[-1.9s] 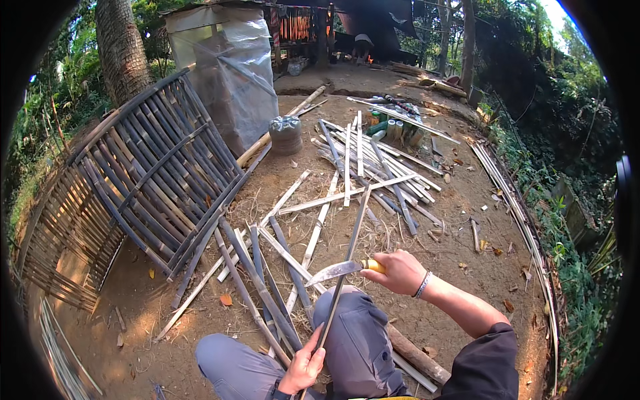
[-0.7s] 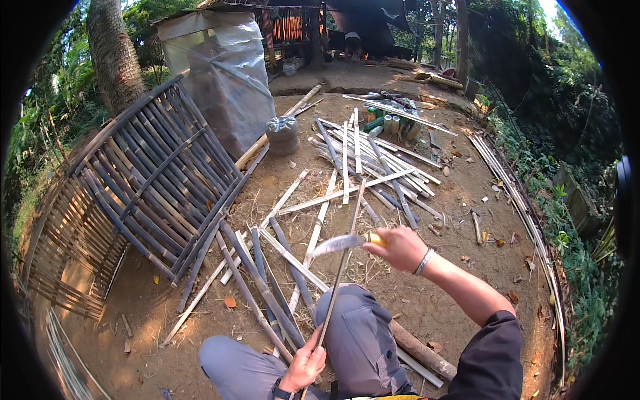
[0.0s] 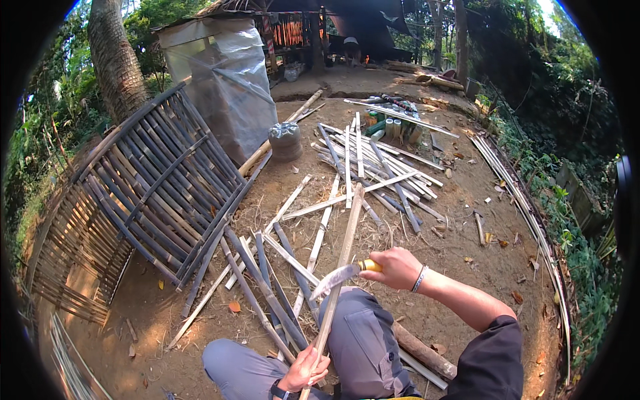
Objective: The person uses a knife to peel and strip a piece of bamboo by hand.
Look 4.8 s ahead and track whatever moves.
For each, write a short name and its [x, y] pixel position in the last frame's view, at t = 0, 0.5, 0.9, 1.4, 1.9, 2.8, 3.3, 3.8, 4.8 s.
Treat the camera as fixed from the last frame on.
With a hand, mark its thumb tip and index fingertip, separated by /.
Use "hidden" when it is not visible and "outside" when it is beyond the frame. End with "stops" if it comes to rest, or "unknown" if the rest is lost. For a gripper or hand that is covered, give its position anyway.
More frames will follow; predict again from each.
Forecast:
knife with yellow handle: [352, 269] [370, 197] [366, 195] [352, 215] [410, 211] [284, 229] [359, 192] [517, 238] hidden
long split bamboo strip: [339, 275] [343, 268] [344, 271] [338, 271] [370, 278] [139, 266] [156, 249] [250, 260] [271, 317]
left hand: [314, 348]/[327, 331] [317, 346]/[332, 331] [318, 347]/[333, 333] [315, 350]/[327, 334] [334, 356]/[349, 339] [53, 145]/[69, 138] [145, 228]/[157, 233] [258, 254]/[242, 253] [274, 297]/[269, 297]
right hand: [361, 274]/[380, 267] [373, 218]/[390, 225] [372, 207]/[391, 217] [362, 219]/[382, 225] [409, 220]/[412, 241] [281, 260]/[284, 262] [346, 212]/[344, 220] [509, 247]/[504, 259] [420, 328]/[422, 332]

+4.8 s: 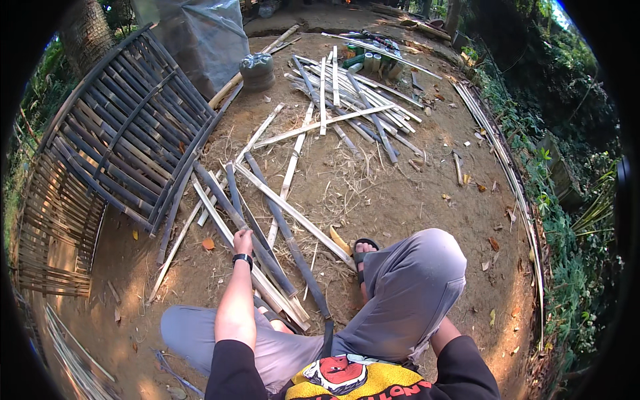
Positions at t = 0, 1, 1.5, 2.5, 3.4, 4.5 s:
knife with yellow handle: hidden [384, 153] [380, 156] [264, 245] [327, 237] [255, 273]
long split bamboo strip: [243, 252] [228, 239] stops
split bamboo strip with dark marks: [374, 118] [374, 118] [364, 114] [275, 210] [203, 247] [165, 265]
left hand: [245, 231]/[240, 231] [193, 272]/[189, 267] [203, 253]/[199, 246] [271, 247]/[243, 224] [179, 271]/[183, 243] [94, 310]/[108, 276]
right hand: [397, 261]/[399, 266] [386, 165]/[391, 160] [383, 170]/[388, 165] [229, 265]/[241, 258] [314, 253]/[317, 257] [259, 282]/[270, 287]

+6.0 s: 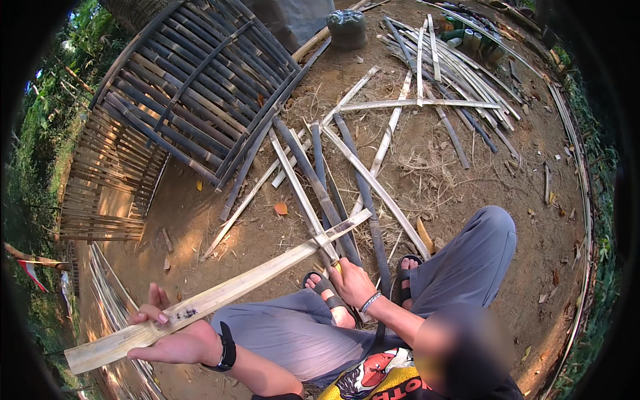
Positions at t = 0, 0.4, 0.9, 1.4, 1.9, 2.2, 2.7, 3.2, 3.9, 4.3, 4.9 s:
knife with yellow handle: [331, 259] [311, 271] [304, 287] [316, 271] [298, 279] [305, 273] [325, 267] [317, 268] [315, 267] [296, 279] [296, 277]
split bamboo strip with dark marks: [240, 285] [232, 288] [247, 300] [240, 291] [237, 294] stops
left hand: [127, 360]/[134, 314] [115, 350]/[123, 311] [120, 374]/[132, 338] [122, 345]/[135, 315] [122, 348]/[136, 318] [123, 356]/[137, 323] [123, 353]/[136, 321] stops
right hand: [328, 272]/[339, 271] [321, 286]/[332, 282] [318, 302]/[325, 284] [321, 285]/[332, 280] [317, 290]/[328, 284] [321, 287]/[332, 282] [329, 283]/[337, 279] [323, 281]/[334, 278] [319, 283]/[329, 280] [314, 289]/[325, 283] [319, 287]/[329, 282]

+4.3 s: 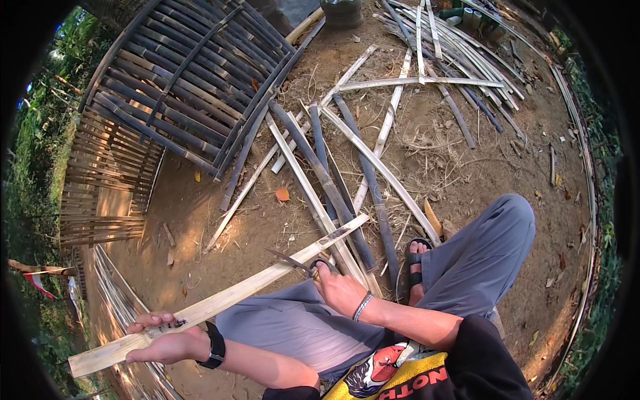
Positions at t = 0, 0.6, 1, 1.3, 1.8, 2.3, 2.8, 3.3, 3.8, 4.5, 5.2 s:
knife with yellow handle: [303, 268] [303, 266] [332, 250] [332, 252] [321, 257] [314, 260] [334, 251] [309, 269] [327, 254] [318, 269] [322, 264]
right hand: [322, 278]/[333, 271] [327, 276]/[337, 270] [336, 268]/[345, 262] [334, 269]/[346, 264] [335, 268]/[345, 262] [328, 278]/[336, 272] [336, 271]/[347, 265] [329, 281]/[339, 272] [334, 273]/[344, 266] [330, 283]/[341, 272] [337, 275]/[348, 267]

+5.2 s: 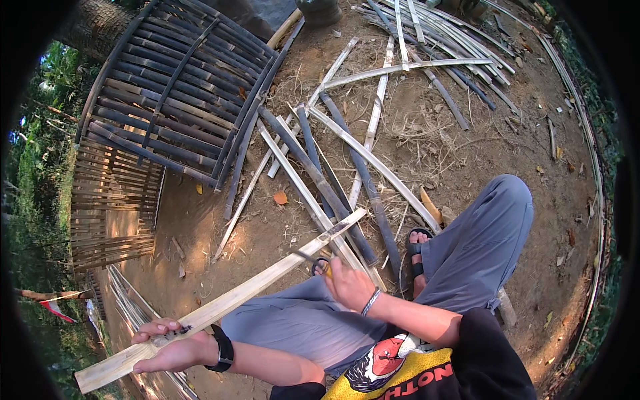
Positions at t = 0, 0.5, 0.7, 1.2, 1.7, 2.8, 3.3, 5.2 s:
knife with yellow handle: [318, 263] [336, 250] [336, 248] [339, 248] [325, 252] [351, 234] [334, 253] [350, 235]
right hand: [334, 272]/[344, 264] [337, 269]/[350, 260] [346, 265]/[356, 254] [343, 262]/[354, 255] [339, 260]/[350, 254] [353, 249]/[361, 243] [344, 262]/[354, 256] [355, 255]/[362, 250]

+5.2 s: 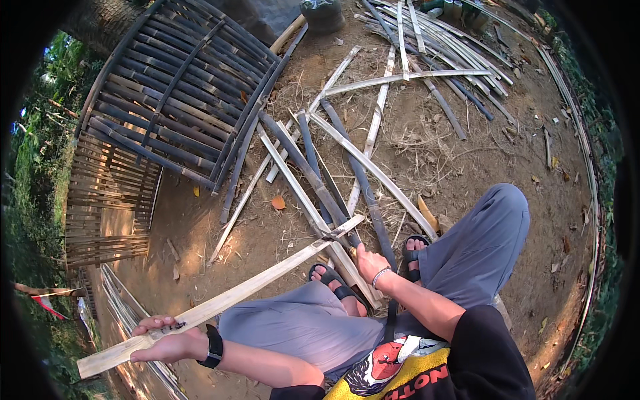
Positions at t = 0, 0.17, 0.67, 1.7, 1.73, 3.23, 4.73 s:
knife with yellow handle: [346, 245] [331, 260] [343, 251] [352, 242] [356, 242] [356, 238] [350, 236]
right hand: [351, 264]/[357, 259] [346, 267]/[354, 261] [354, 262]/[359, 256] [359, 255]/[366, 250] [363, 253]/[369, 249] [366, 250]/[371, 246] [361, 245]/[368, 241]

